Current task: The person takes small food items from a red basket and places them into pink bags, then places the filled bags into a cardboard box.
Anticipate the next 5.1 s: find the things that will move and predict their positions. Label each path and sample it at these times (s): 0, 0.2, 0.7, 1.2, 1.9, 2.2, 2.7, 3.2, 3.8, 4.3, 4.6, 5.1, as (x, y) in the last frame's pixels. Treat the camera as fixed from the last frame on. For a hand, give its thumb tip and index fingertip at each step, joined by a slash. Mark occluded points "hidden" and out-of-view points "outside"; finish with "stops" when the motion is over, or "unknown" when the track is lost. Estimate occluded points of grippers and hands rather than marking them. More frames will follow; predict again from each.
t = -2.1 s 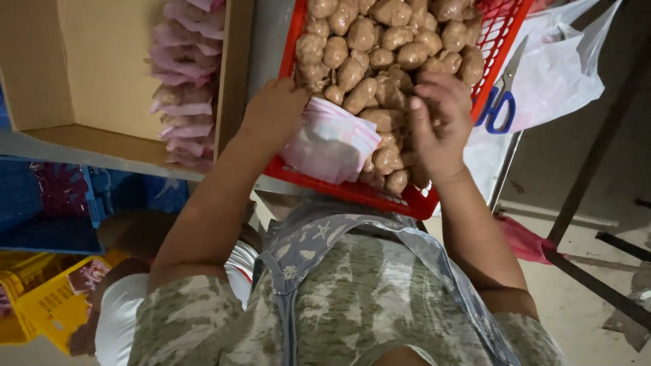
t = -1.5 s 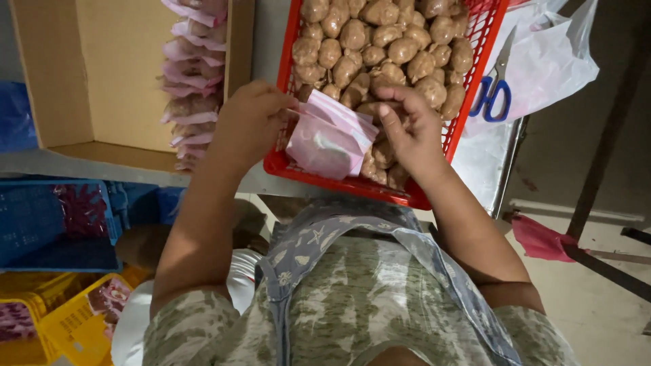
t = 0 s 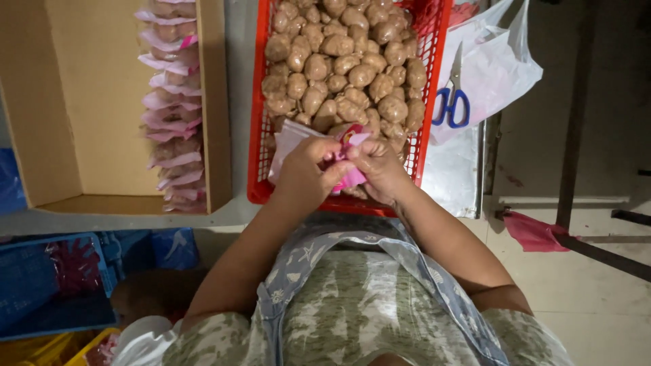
pink plastic bag: (348, 158) (357, 141) (398, 143) (464, 127) (464, 130) (461, 140) (463, 143) (456, 145) (497, 133) (448, 105) (420, 89) (410, 85)
bunch of small brown sausages: hidden hidden hidden hidden hidden outside outside (390, 92) (382, 108) (366, 70) (383, 93) (377, 156)
left hand: (350, 164)/(338, 147) (343, 143)/(342, 142) (389, 138)/(389, 127) outside/(324, 7) outside outside outside (387, 105)/(391, 80) (374, 117)/(394, 92) (372, 69)/(369, 76) (380, 111)/(408, 86) (389, 167)/(412, 130)
right hand: (342, 147)/(346, 159) (365, 138)/(367, 153) (425, 123)/(413, 111) (497, 101)/(486, 118) (490, 105)/(482, 97) (489, 117)/(489, 138) (495, 123)/(486, 116) (486, 127)/(483, 117) (537, 121)/(535, 110) (477, 90)/(475, 77) (446, 74)/(443, 60) (420, 88)/(414, 90)

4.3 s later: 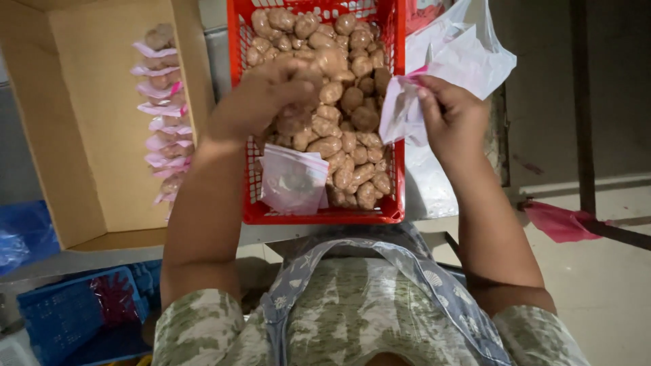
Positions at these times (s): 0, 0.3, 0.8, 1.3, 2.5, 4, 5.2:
pink plastic bag: (403, 108) (373, 97) (357, 97) (351, 102) (299, 120) (318, 130) (319, 139)
bunch of small brown sausages: (307, 89) (306, 111) (332, 166) (333, 162) (302, 122) (322, 133) (321, 143)
left hand: (313, 88)/(311, 94) (302, 127)/(332, 100) (342, 175)/(364, 137) (348, 163)/(344, 140) (280, 140)/(280, 123) (299, 149)/(290, 143) (309, 119)/(305, 126)
right hand: (422, 90)/(417, 78) (391, 80)/(385, 67) (363, 97)/(359, 100) (336, 123)/(333, 115) (315, 154)/(311, 121) (334, 117)/(319, 128) (345, 115)/(315, 119)

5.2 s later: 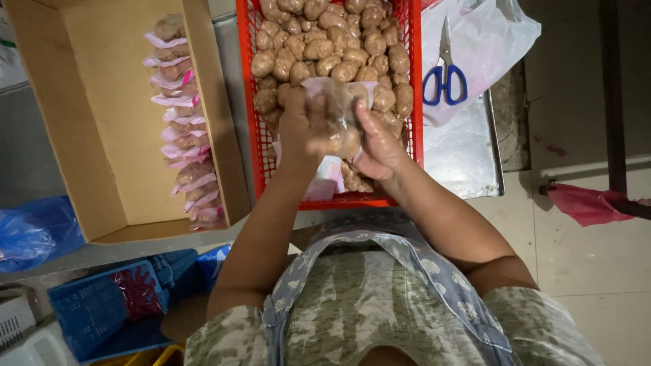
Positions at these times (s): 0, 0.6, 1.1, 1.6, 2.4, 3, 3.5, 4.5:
pink plastic bag: (336, 118) (340, 118) (347, 123) (205, 130) outside hidden hidden hidden
pink plastic bag: hidden hidden hidden (313, 165) (313, 165) (313, 165) (316, 163) (289, 151)
bunch of small brown sausages: (338, 122) (343, 122) (349, 127) (210, 131) outside hidden hidden hidden
left hand: (325, 98)/(320, 106) (302, 93)/(303, 98) (341, 112)/(330, 117) (158, 126)/(158, 130) (116, 6)/outside (163, 29)/(172, 34) (303, 154)/(290, 126) (259, 138)/(265, 137)
right hand: (363, 89)/(332, 96) (370, 100)/(340, 100) (351, 110)/(344, 107) (391, 82)/(408, 51) (374, 81)/(386, 59) (377, 72)/(383, 50) (369, 74)/(375, 59) (337, 108)/(323, 103)

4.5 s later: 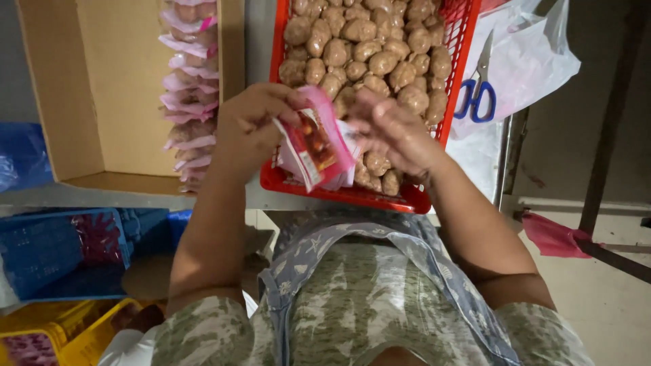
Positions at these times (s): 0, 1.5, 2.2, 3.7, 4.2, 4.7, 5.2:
pink plastic bag: (315, 139) (365, 119) (409, 115) (505, 119) (478, 79) (437, 60) (429, 66)
bunch of small brown sausages: hidden hidden hidden outside outside (427, 98) (391, 113)
left hand: (291, 120)/(299, 121) (350, 146)/(339, 125) (417, 122)/(403, 93) outside (369, 10)/outside (428, 118)/(445, 59) (397, 104)/(398, 86)
right hand: (377, 106)/(358, 96) (354, 124)/(360, 119) (431, 105)/(436, 90) (547, 91)/(537, 116) (519, 52)/(522, 32) (467, 45)/(462, 24) (425, 67)/(417, 65)

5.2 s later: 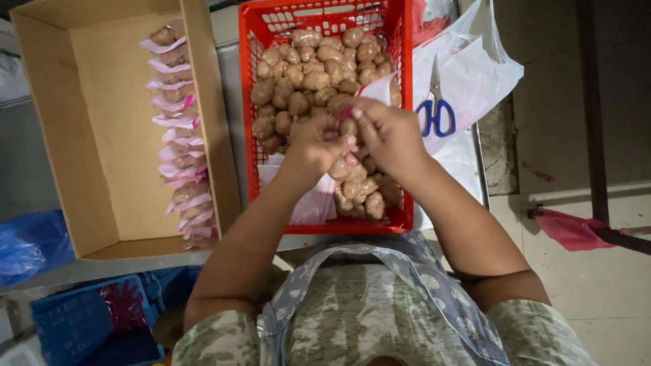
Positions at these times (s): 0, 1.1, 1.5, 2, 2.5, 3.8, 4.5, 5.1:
pink plastic bag: (368, 102) (319, 127) (316, 136) (330, 134) (332, 134) (333, 136) (339, 145) (336, 133)
bunch of small brown sausages: (346, 147) (319, 137) (317, 138) (330, 138) (336, 134) (334, 138) (342, 149) (342, 139)
left hand: (347, 139)/(347, 123) (309, 142)/(304, 129) (312, 148)/(309, 134) (311, 155)/(309, 116) (310, 155)/(307, 144) (327, 132)/(295, 119) (310, 117)/(316, 125) (308, 150)/(293, 152)
right hand: (354, 108)/(347, 107) (377, 123)/(371, 81) (324, 166)/(321, 128) (346, 128)/(338, 127) (343, 127)/(337, 125) (354, 125)/(347, 121) (363, 117)/(341, 120) (369, 109)/(340, 112)

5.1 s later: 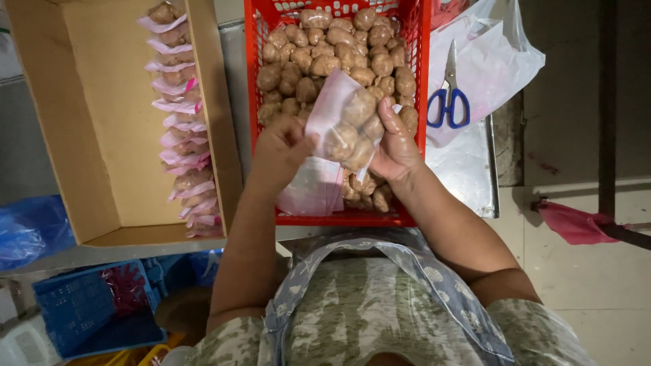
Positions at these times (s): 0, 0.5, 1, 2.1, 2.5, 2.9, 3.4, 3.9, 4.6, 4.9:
pink plastic bag: (346, 122) (356, 129) (286, 135) outside outside hidden hidden hidden hidden hidden
pink plastic bag: hidden hidden hidden (300, 169) (300, 169) (300, 169) (306, 177) (308, 185) (324, 182) (378, 142)
bunch of small brown sausages: (352, 128) (357, 134) (291, 140) outside outside hidden hidden hidden hidden hidden
left hand: (316, 139)/(300, 140) (354, 114)/(343, 108) (241, 110)/(250, 113) (150, 9)/(161, 2) (154, 28)/(149, 14) (278, 151)/(274, 129) (291, 160)/(288, 157) (285, 193)/(281, 181) (290, 173)/(302, 176) (333, 176)/(337, 164)
right hand: (382, 98)/(351, 99) (355, 116)/(353, 109) (383, 96)/(386, 71) (383, 89)/(397, 60) (389, 92)/(399, 64) (394, 85)/(402, 66) (321, 161)/(319, 150) (357, 127)/(311, 174) (343, 165)/(340, 161) (380, 148)/(388, 146)

